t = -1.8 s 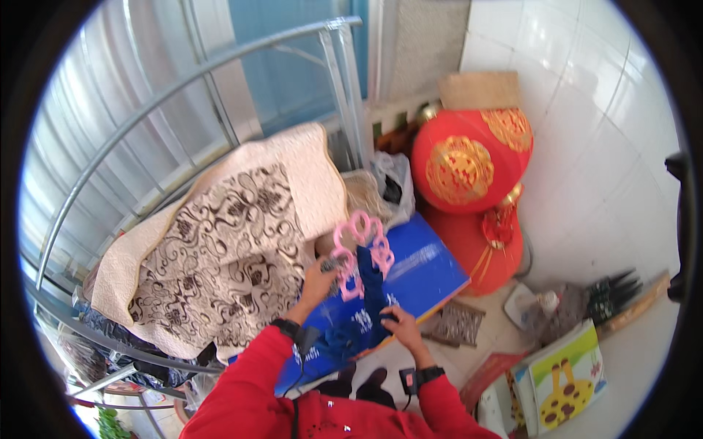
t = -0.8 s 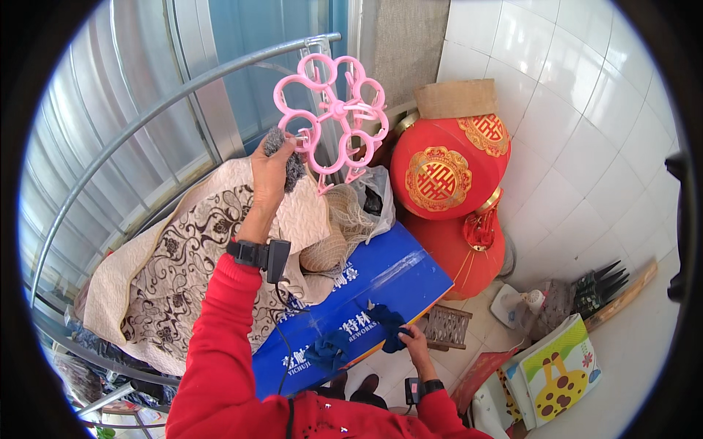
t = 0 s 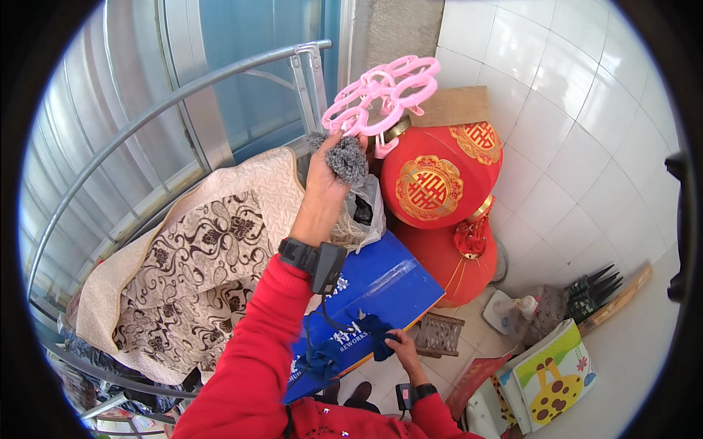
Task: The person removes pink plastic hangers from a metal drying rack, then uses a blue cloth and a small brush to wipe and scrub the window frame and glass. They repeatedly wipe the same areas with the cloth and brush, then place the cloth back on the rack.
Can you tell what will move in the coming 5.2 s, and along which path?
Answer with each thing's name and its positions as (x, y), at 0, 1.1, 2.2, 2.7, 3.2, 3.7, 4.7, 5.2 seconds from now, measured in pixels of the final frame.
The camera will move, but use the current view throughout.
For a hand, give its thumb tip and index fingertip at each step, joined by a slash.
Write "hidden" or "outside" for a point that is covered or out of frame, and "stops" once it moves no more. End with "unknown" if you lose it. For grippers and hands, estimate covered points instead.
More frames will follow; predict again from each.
pink plastic clip hanger: (380, 97) (352, 175) (333, 194) (327, 193) (318, 206) (335, 227) (348, 236) (355, 215)
steel wool scourer: (345, 159) (316, 255) (299, 187) (294, 200) (288, 213) (303, 229) (308, 238) (316, 196)
dark blue cloth: (378, 335) (350, 278) stops
left hand: (338, 132)/(346, 128) (324, 241)/(335, 240) (317, 184)/(315, 180) (307, 195)/(306, 188) (299, 199)/(299, 191) (319, 214)/(320, 205) (324, 225)/(327, 215) (329, 199)/(328, 195)
right hand: (385, 340)/(386, 334) (385, 184)/(380, 185) (365, 182)/(371, 186) (355, 198)/(367, 190) (350, 235)/(353, 216) (368, 205)/(363, 204) (368, 233)/(363, 231) (373, 253)/(402, 217)

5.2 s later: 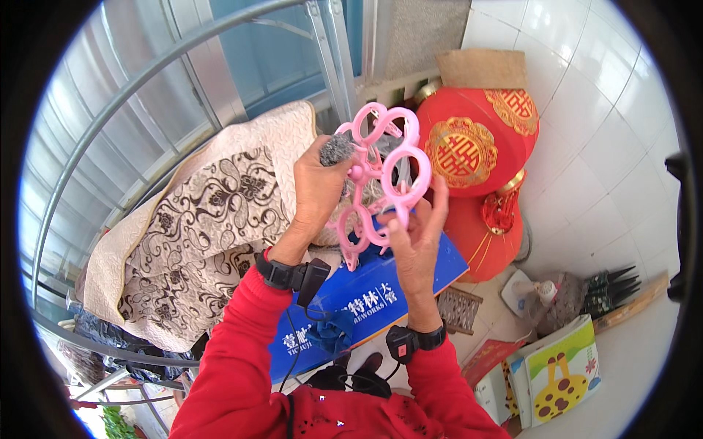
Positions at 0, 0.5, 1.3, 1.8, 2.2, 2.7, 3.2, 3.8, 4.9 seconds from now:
pink plastic clip hanger: (379, 176) (342, 155) (263, 57) (243, 74) stops
steel wool scourer: (335, 151) (288, 102) outside (247, 147) (279, 276) (180, 305) (50, 235) (64, 191) (62, 202)
dark blue cloth: (371, 248) (371, 248) (371, 248) (371, 248) (378, 239) (387, 234) (147, 54) (131, 89) (302, 11)
left hand: (349, 155)/(348, 150) (311, 88)/(312, 76) (243, 3)/(233, 11) unknown
right hand: (398, 221)/(434, 180) (408, 130)/(407, 112) (361, 96)/(358, 92) (430, 293)/(427, 288) (366, 259)/(364, 243) (413, 232)/(415, 222) (147, 38)/(140, 23) (119, 89)/(124, 81) (304, 2)/outside

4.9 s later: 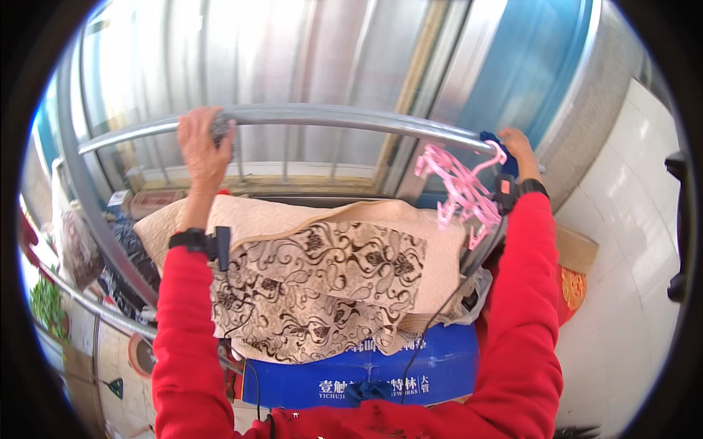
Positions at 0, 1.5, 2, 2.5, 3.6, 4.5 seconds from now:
steel wool scourer: (220, 127) (149, 331) (210, 368) outside (304, 391) (302, 398)
dark blue cloth: (501, 154) (182, 163) (350, 124) (382, 340) (325, 398) (321, 396)
left hand: (230, 123)/(219, 108) (169, 343)/(151, 275) (233, 382)/(220, 327) (284, 436)/(299, 415) (314, 396)/(308, 391) (310, 400)/(305, 392)
right hand: (501, 141)/(501, 134) (195, 117)/(199, 111) (363, 71)/(355, 73) (423, 276)/(408, 271) (399, 433)/(394, 428) (422, 435)/(417, 435)

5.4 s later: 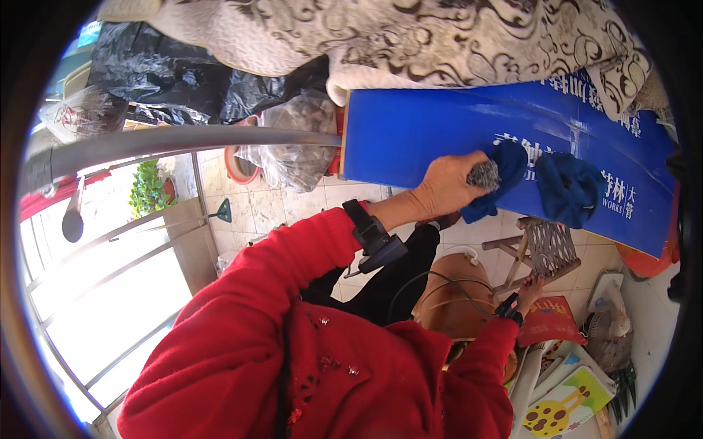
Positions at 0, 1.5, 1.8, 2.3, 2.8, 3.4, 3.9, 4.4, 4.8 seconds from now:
steel wool scourer: (482, 176) (231, 229) (202, 223) (195, 242) hidden hidden hidden (153, 140) (149, 141)
dark blue cloth: (500, 176) (238, 236) (207, 228) (199, 248) (191, 216) (177, 195) (169, 152) (160, 141) (159, 140)
wooden folding stool with gray woven seat: (548, 248) (480, 245) (435, 249) (407, 249) (376, 239) hidden hidden (285, 203) (276, 209)
left hand: (487, 192)/(483, 171) (231, 242)/(231, 231) (202, 234)/(202, 224) (194, 252)/(194, 243) (186, 225)/(188, 220) (172, 203)/(175, 193) (164, 160)/(167, 151) (153, 144)/(147, 126) (151, 145)/(150, 129)
right hand: (541, 274)/(536, 277) (467, 285)/(463, 287) (422, 283)/(417, 285) (394, 279)/(385, 281) (355, 272)/(350, 276) (322, 229)/(334, 223) (287, 206)/(296, 203) (270, 217)/(269, 216) (265, 216)/(261, 216)

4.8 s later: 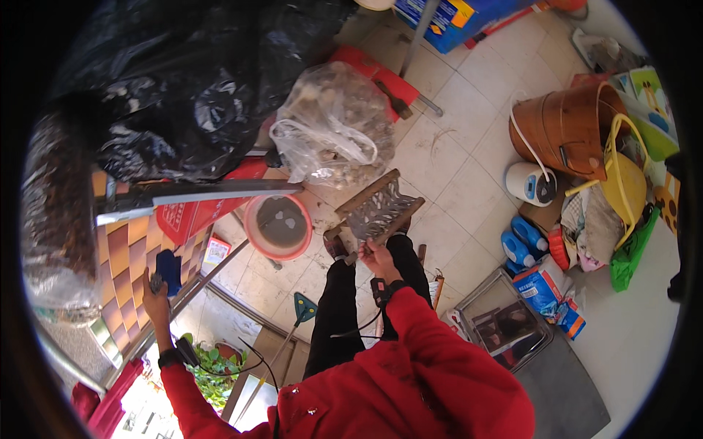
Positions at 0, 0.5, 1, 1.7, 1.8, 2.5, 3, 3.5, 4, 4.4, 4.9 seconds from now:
steel wool scourer: (156, 282) (239, 282) (322, 251) (313, 240) (314, 243) (308, 287) (311, 292) (300, 312) (305, 338) (309, 334) (302, 324)
dark blue cloth: (169, 271) (250, 271) (335, 253) (325, 241) (325, 242) (320, 280) (317, 285) (314, 305) (312, 324) (316, 322) (311, 317)
wooden folding stool with gray woven seat: (379, 211) (356, 220) (357, 217) (352, 222) stops
small wooden-handled brush: (394, 101) (394, 101) (394, 101) (394, 101) (394, 101) (421, 108) (321, 272) (290, 295) (290, 321) (296, 316) (294, 308)
left hand: (163, 285)/(145, 266) (247, 289)/(238, 271) (328, 260)/(313, 236) (320, 248)/(306, 225) (321, 251)/(308, 231) (318, 288)/(308, 279) (317, 300)/(301, 273) (303, 310)/(304, 305) (306, 329)/(307, 330) (310, 326)/(310, 326) (305, 321)/(305, 322)
right hand: (369, 237)/(366, 242) (351, 260)/(349, 258) (355, 264)/(356, 256) (419, 185)/(418, 184) (424, 133)/(432, 122) (440, 111)/(434, 119) (339, 275)/(334, 263) (279, 272)/(282, 274) (305, 196)/(306, 187) (318, 217)/(320, 211) (296, 236)/(297, 224)

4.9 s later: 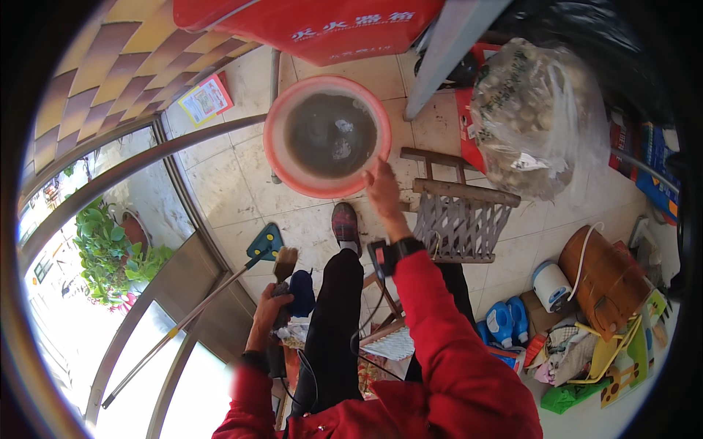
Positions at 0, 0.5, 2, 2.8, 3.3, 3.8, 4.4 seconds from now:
steel wool scourer: (281, 294) hidden (383, 342) (353, 382) (129, 416) hidden hidden
dark blue cloth: (301, 292) (337, 310) (394, 366) (356, 399) outside hidden hidden
small wooden-handled brush: (285, 268) (346, 287) (447, 347) (406, 428) (80, 373) hidden hidden
left hand: (291, 295)/(286, 292) (331, 291)/(320, 278) (406, 363)/(390, 319) (360, 399)/(354, 364) (117, 425)/(125, 402) unknown
right hand: (363, 170)/(375, 154) (343, 252)/(338, 254) (490, 342)/(454, 339) outside/(448, 410) unknown

